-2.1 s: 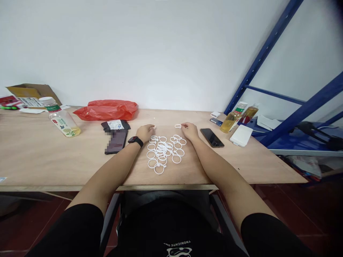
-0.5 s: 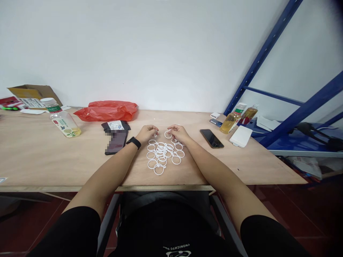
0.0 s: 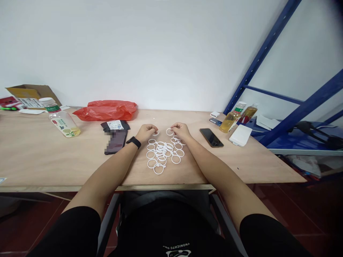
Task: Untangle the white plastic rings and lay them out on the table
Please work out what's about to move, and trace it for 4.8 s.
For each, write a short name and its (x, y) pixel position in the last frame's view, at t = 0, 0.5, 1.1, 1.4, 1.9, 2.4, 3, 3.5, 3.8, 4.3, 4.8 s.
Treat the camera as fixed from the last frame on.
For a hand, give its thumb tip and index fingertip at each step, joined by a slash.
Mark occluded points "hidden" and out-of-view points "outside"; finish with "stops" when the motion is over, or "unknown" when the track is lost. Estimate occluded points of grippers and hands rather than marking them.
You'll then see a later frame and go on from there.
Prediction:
white plastic ring: (170, 132) (182, 126) (177, 130) hidden hidden hidden hidden hidden (177, 129) stops
white plastic ring: (177, 138) (177, 138) (177, 138) (176, 137) (173, 134) (174, 134) (176, 131) (177, 129) (181, 131) (182, 132) hidden
white plastic ring: (152, 141) (152, 141) (152, 141) (152, 141) (156, 140) (157, 130) (157, 132) (158, 133) (155, 133) (149, 126) (146, 128)
left hand: (155, 130)/(157, 130) (151, 127)/(153, 131) (149, 129)/(153, 125) (153, 131)/(157, 129) (156, 141)/(160, 142) (158, 136)/(160, 136) (156, 134)/(159, 133) (157, 134)/(160, 132) (154, 131)/(157, 131) (150, 127)/(151, 124) (165, 141)/(166, 140)
right hand: (173, 129)/(171, 128) (185, 124)/(180, 124) (181, 127)/(179, 124) (179, 137)/(174, 135) (175, 137)/(171, 136) (174, 133)/(174, 132) (178, 130)/(175, 129) (181, 127)/(180, 129) (184, 126)/(182, 128) (184, 127)/(182, 125) (180, 140)/(178, 139)

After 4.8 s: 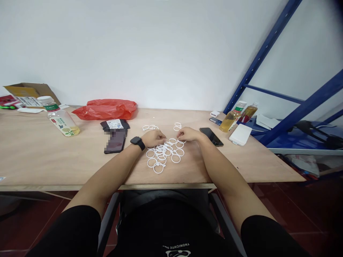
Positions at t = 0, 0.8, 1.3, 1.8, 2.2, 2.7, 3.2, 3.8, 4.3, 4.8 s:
white plastic ring: (182, 139) (175, 130) (175, 131) (176, 133) (176, 130) (177, 130) (178, 128) stops
white plastic ring: (162, 142) (162, 140) (162, 134) (158, 132) (154, 127) (152, 129) (149, 131) (149, 131) (149, 131) hidden
white plastic ring: (173, 141) (173, 141) (173, 141) (173, 141) (173, 141) (173, 141) (173, 137) (165, 142) (165, 137) (163, 134)
white plastic ring: (180, 144) (180, 144) (180, 144) (180, 144) (180, 144) (180, 144) (180, 144) (177, 144) (174, 138) (172, 135)
left hand: (165, 140)/(166, 139) (166, 140)/(165, 140) (159, 132)/(161, 131) (155, 130)/(159, 130) (150, 126)/(153, 123) (154, 129)/(154, 128) (170, 140)/(174, 139) (165, 140)/(167, 141) (165, 139)/(166, 137) (162, 136)/(165, 135)
right hand: (180, 139)/(178, 138) (174, 131)/(173, 128) (173, 132)/(173, 131) (177, 131)/(173, 130) (177, 130)/(174, 130) (179, 129)/(175, 129) (183, 127)/(178, 125) (179, 143)/(175, 140) (174, 137)/(171, 134) (174, 133)/(171, 132)

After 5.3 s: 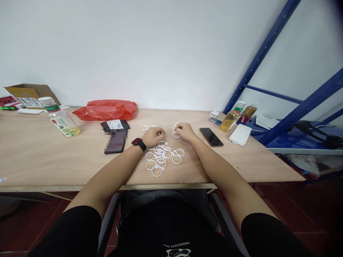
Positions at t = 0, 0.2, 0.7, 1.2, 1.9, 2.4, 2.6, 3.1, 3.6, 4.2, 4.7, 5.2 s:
white plastic ring: (162, 133) (163, 134) (160, 132) (155, 129) hidden hidden hidden hidden hidden hidden hidden hidden
white plastic ring: (176, 134) (178, 131) (180, 130) (184, 131) stops
white plastic ring: (162, 143) (162, 143) (162, 143) (162, 143) (164, 134) (160, 132) (159, 131) (160, 132) (161, 135) (160, 136) (159, 134) (158, 133)
white plastic ring: hidden hidden hidden (167, 149) (167, 149) (166, 147) (167, 144) (170, 134) (172, 131) (173, 133) (175, 132) (174, 130)
left hand: (161, 136)/(165, 135) (161, 134)/(164, 135) (156, 129)/(161, 129) (157, 130)/(158, 128) (162, 135)/(165, 132) (159, 133)/(161, 132) (159, 133)/(161, 132) (159, 133)/(162, 132) (160, 134)/(163, 134) (158, 132)/(162, 133) stops
right hand: (177, 130)/(175, 131) (179, 128)/(176, 130) (182, 127)/(179, 124) (168, 143)/(166, 143) (166, 135)/(165, 135) (163, 147)/(162, 147) (165, 142)/(165, 141) (169, 133)/(168, 131) (171, 131)/(168, 128) (175, 130)/(171, 130) (178, 129)/(174, 130) (177, 129)/(173, 128)

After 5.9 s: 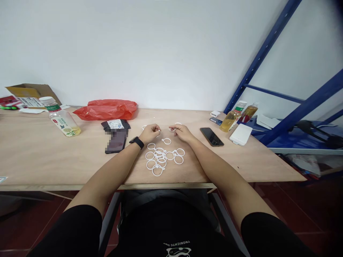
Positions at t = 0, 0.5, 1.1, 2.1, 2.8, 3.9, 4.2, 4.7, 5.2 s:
white plastic ring: (151, 146) (151, 146) (151, 146) (151, 146) (155, 143) (159, 138) (160, 137) stops
left hand: (159, 133)/(160, 131) (158, 132)/(160, 131) (159, 131)/(162, 131) (154, 130)/(158, 127) (154, 141)/(155, 142) (162, 135)/(164, 133) (159, 135)/(162, 135) stops
right hand: (176, 131)/(169, 127) (174, 133)/(168, 130) (176, 128)/(172, 123) (165, 138)/(161, 135) (170, 137)/(166, 136) (171, 133)/(166, 130) (170, 134)/(166, 131) (172, 132)/(166, 131) (172, 132)/(168, 133)

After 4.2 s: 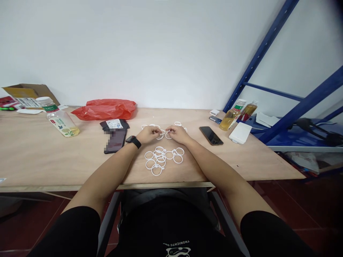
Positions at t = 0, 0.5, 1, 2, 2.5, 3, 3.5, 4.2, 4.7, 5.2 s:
white plastic ring: (180, 151) (180, 151) (180, 151) (180, 151) (180, 151) (180, 151) (180, 151) (174, 145) (170, 135) (171, 135)
white plastic ring: (159, 149) (159, 149) (159, 149) (159, 149) (159, 149) (159, 149) (159, 149) (160, 146) (160, 140) (161, 140)
left hand: (159, 134)/(161, 134) (157, 135)/(161, 133) (157, 134)/(162, 133) (157, 134)/(161, 135) (156, 133)/(161, 134) (154, 131)/(159, 134) (159, 134)/(163, 132) (163, 143)/(164, 143) (162, 138)/(166, 136) (160, 138)/(163, 137)
right hand: (170, 133)/(165, 130) (171, 131)/(166, 131) (172, 132)/(167, 133) (172, 133)/(167, 133) (171, 133)/(167, 133) (172, 131)/(169, 134) (176, 129)/(172, 128) (175, 144)/(172, 143) (169, 135)/(167, 134) (171, 134)/(167, 134)

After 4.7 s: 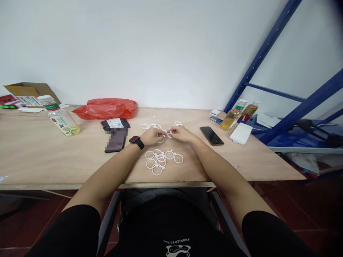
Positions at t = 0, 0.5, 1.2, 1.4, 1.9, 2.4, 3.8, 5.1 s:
white plastic ring: (161, 140) (162, 140) (159, 135) (157, 132) (157, 132) (157, 132) hidden hidden
white plastic ring: (170, 154) (170, 154) (170, 154) (170, 154) (170, 154) (170, 152) (165, 137) (164, 137)
white plastic ring: (178, 158) (178, 158) (178, 158) (178, 158) (178, 158) (178, 158) (171, 137) (168, 136)
left hand: (163, 137)/(167, 136) (161, 138)/(164, 137) (159, 131)/(162, 130) (159, 131)/(161, 126) (168, 139)/(170, 138) (172, 148)/(172, 148) (166, 135)/(166, 134) (161, 134)/(165, 135)
right hand: (170, 135)/(168, 134) (171, 134)/(167, 134) (172, 133)/(170, 135) (173, 132)/(171, 134) (174, 129)/(172, 131) (176, 128)/(173, 125) (170, 135)/(171, 134) (172, 134)/(165, 134)

